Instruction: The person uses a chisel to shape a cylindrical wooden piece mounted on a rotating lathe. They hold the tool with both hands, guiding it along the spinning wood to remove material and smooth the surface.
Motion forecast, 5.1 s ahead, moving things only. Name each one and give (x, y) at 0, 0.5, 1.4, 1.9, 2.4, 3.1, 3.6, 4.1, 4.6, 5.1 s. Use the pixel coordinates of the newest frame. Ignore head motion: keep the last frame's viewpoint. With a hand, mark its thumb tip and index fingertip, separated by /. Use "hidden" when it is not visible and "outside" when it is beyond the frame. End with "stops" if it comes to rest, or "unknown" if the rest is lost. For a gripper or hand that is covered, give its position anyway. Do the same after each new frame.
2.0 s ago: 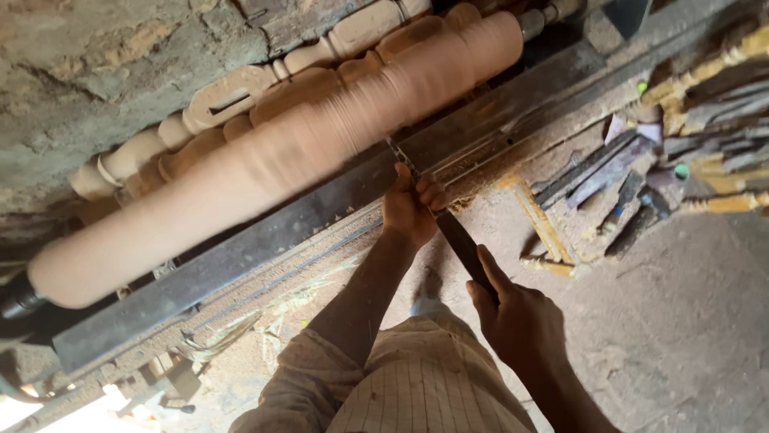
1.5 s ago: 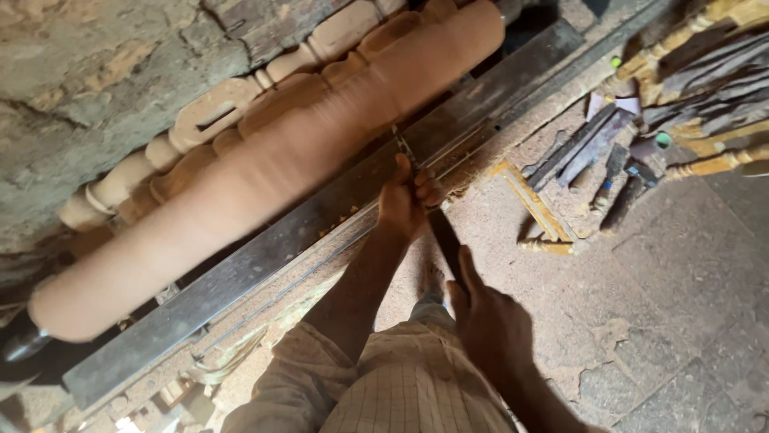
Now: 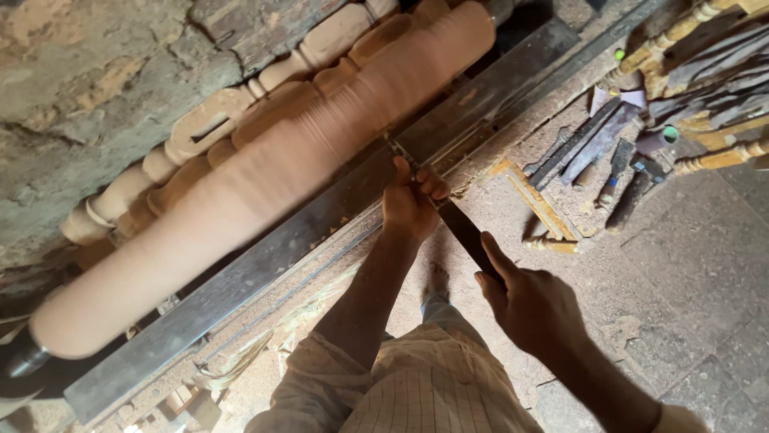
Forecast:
long dark metal chisel: (447, 213) (448, 211) (429, 224) (434, 225) (422, 230) (422, 230) (422, 234) (427, 228) (421, 230) (443, 212)
left hand: (393, 159)/(414, 170) (386, 165)/(407, 174) (367, 180)/(392, 192) (370, 188)/(390, 188) (355, 187)/(387, 206) (373, 179)/(392, 186) (372, 177)/(395, 189) (377, 174)/(401, 184) (380, 169)/(404, 182) (372, 175)/(403, 178)
right hand: (476, 279)/(487, 231) (489, 274)/(492, 226) (477, 287)/(478, 240) (482, 288)/(482, 238) (467, 292)/(465, 241) (453, 304)/(462, 255) (447, 304)/(456, 255) (458, 298)/(470, 254) (436, 306)/(456, 263) (485, 264)/(479, 217)

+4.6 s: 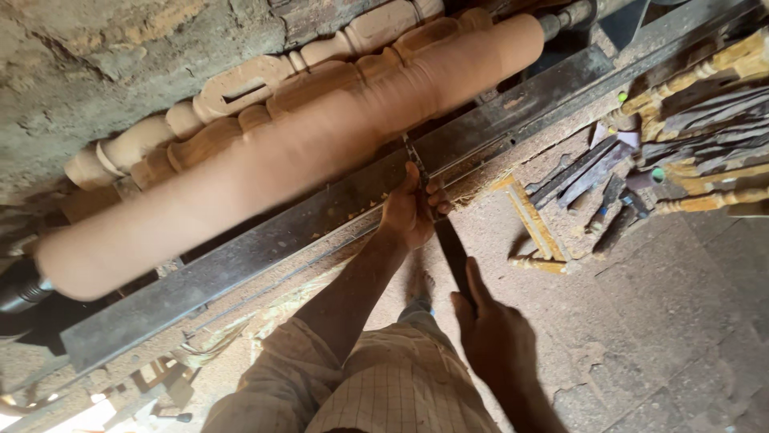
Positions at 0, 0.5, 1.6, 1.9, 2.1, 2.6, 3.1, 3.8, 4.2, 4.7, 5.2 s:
long dark metal chisel: (441, 224) (467, 208) (453, 218) (463, 202) (466, 199) (441, 227) (456, 226) (450, 226) (448, 225) (442, 229) (461, 215)
left hand: (405, 161)/(427, 176) (398, 164)/(429, 171) (396, 161)/(422, 170) (387, 167)/(422, 171) (391, 165)/(429, 171) (401, 165)/(424, 182) (398, 171)/(425, 187) (391, 176)/(420, 186) (390, 174)/(414, 184) (403, 166)/(419, 181) (412, 165)/(430, 173)
right hand: (452, 297)/(474, 258) (507, 259)/(505, 215) (482, 285)/(489, 234) (512, 255)/(503, 212) (518, 247)/(506, 208) (459, 303)/(474, 258) (488, 295)/(495, 246) (488, 292)/(491, 246) (485, 290)/(490, 246) (455, 299)/(472, 255) (497, 282)/(504, 237)

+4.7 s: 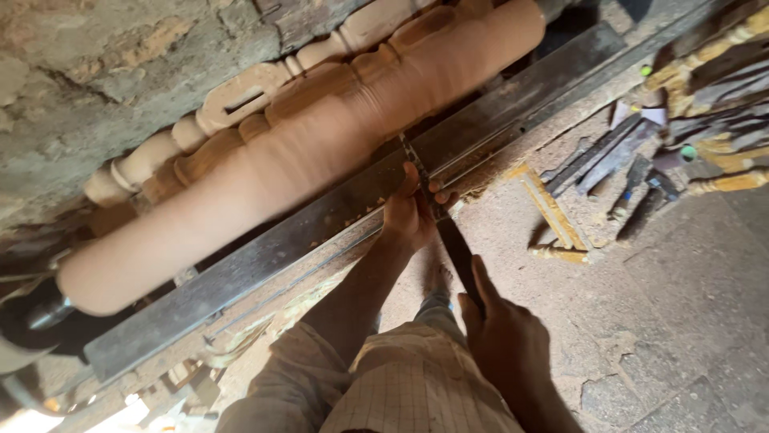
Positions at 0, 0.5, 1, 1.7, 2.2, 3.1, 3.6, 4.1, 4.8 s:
long dark metal chisel: (446, 227) (466, 212) (469, 201) (492, 213) (483, 218) (477, 200) (487, 193) (477, 208) (475, 213)
left hand: (405, 165)/(422, 178) (414, 163)/(433, 170) (416, 153)/(434, 159) (375, 377)/(353, 377) (421, 244)/(413, 221) (425, 172)/(436, 145) (430, 164)/(439, 139) (445, 164)/(451, 139) (451, 164)/(455, 141)
right hand: (461, 300)/(477, 253) (504, 281)/(511, 234) (507, 267)/(515, 226) (548, 267)/(528, 246) (540, 277)/(524, 260) (531, 264)/(521, 222) (541, 252)/(537, 216) (505, 283)/(515, 239) (495, 290)/(509, 250)

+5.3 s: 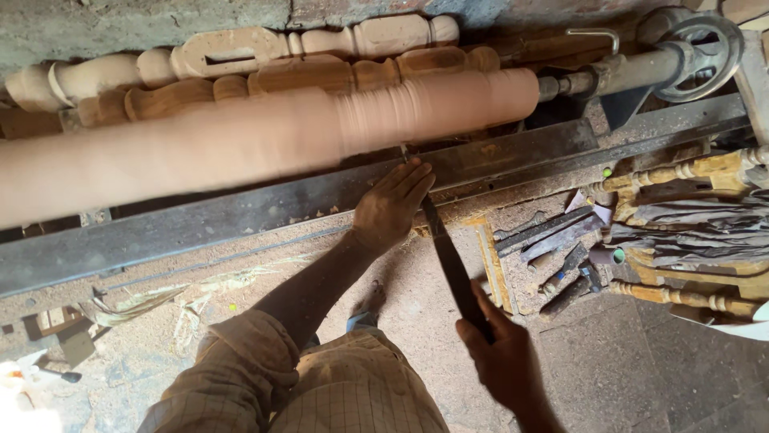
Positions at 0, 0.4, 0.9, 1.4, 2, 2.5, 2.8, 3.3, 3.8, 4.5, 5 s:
long dark metal chisel: (442, 244) (433, 247) (458, 234) (439, 243) (436, 236) (445, 225) (418, 250) (431, 244) (431, 245) (422, 243) (439, 266)
left hand: (410, 193)/(428, 175) (407, 193)/(426, 175) (411, 183)/(425, 169) (405, 189)/(427, 174) (389, 193)/(404, 175) (393, 190)/(397, 169) (381, 196)/(401, 175) (393, 192)/(407, 176) (400, 188)/(417, 172) (397, 188)/(406, 177) (334, 325)/(328, 322)
right hand: (458, 320)/(476, 280) (445, 328)/(460, 289) (495, 305)/(493, 265) (454, 322)/(467, 284) (476, 309)/(475, 268) (494, 287)/(487, 250) (435, 328)/(450, 286) (457, 319)/(469, 278) (447, 323)/(462, 284) (442, 319)/(457, 271) (473, 346)/(473, 300)

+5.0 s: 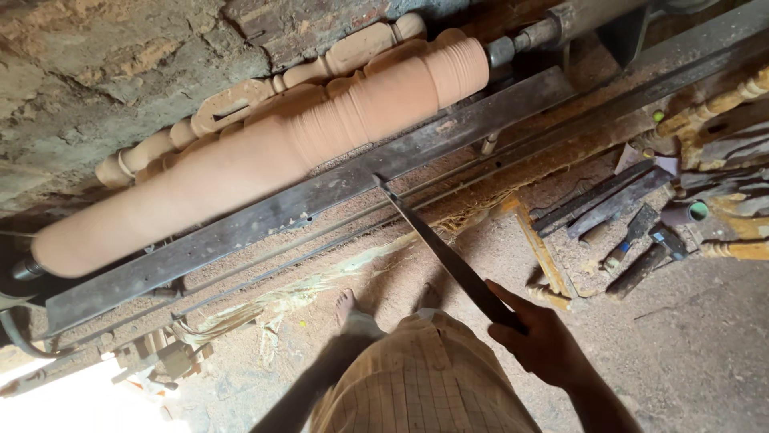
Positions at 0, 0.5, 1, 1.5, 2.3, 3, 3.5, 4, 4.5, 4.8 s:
long dark metal chisel: (446, 255) (480, 262) (470, 275) (347, 304) (310, 310) (300, 300) (310, 296) (307, 294) (302, 294) (299, 294)
left hand: (373, 327)/(368, 325) (389, 357)/(398, 351) (383, 363)/(388, 362) (326, 321)/(329, 314) (284, 235)/(304, 231) (275, 227)/(282, 237) (288, 218)/(295, 234) (287, 219)/(294, 229) (281, 223)/(292, 229) (277, 223)/(288, 232)
right hand: (491, 331)/(489, 285) (524, 334)/(525, 289) (526, 340)/(520, 293) (381, 390)/(390, 341) (311, 397)/(333, 347) (300, 386)/(329, 331) (303, 381)/(334, 328) (306, 380)/(329, 328) (299, 376)/(325, 329) (295, 376)/(324, 328)

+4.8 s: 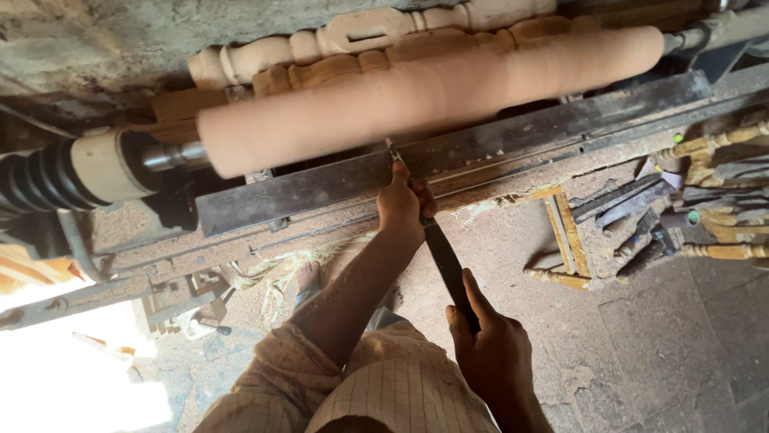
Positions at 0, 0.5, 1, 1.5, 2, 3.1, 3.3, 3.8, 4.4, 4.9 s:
long dark metal chisel: (434, 236) (415, 238) (396, 241) (379, 246) (363, 251) (336, 253) (332, 251) (335, 258) (379, 248) (399, 242)
left hand: (398, 164)/(410, 175) (375, 166)/(388, 183) (358, 175)/(370, 189) (338, 181)/(350, 196) (316, 187)/(330, 203) (275, 192)/(298, 195) (268, 194)/(291, 199) (279, 198)/(299, 208) (338, 177)/(358, 194) (358, 167)/(378, 184)
right hand: (451, 310)/(470, 269) (433, 310)/(455, 269) (417, 318)/(436, 271) (400, 323)/(421, 277) (384, 327)/(402, 277) (369, 325)/(374, 270) (369, 319)/(373, 266) (369, 334)/(378, 278) (403, 326)/(418, 278) (419, 319)/(438, 268)

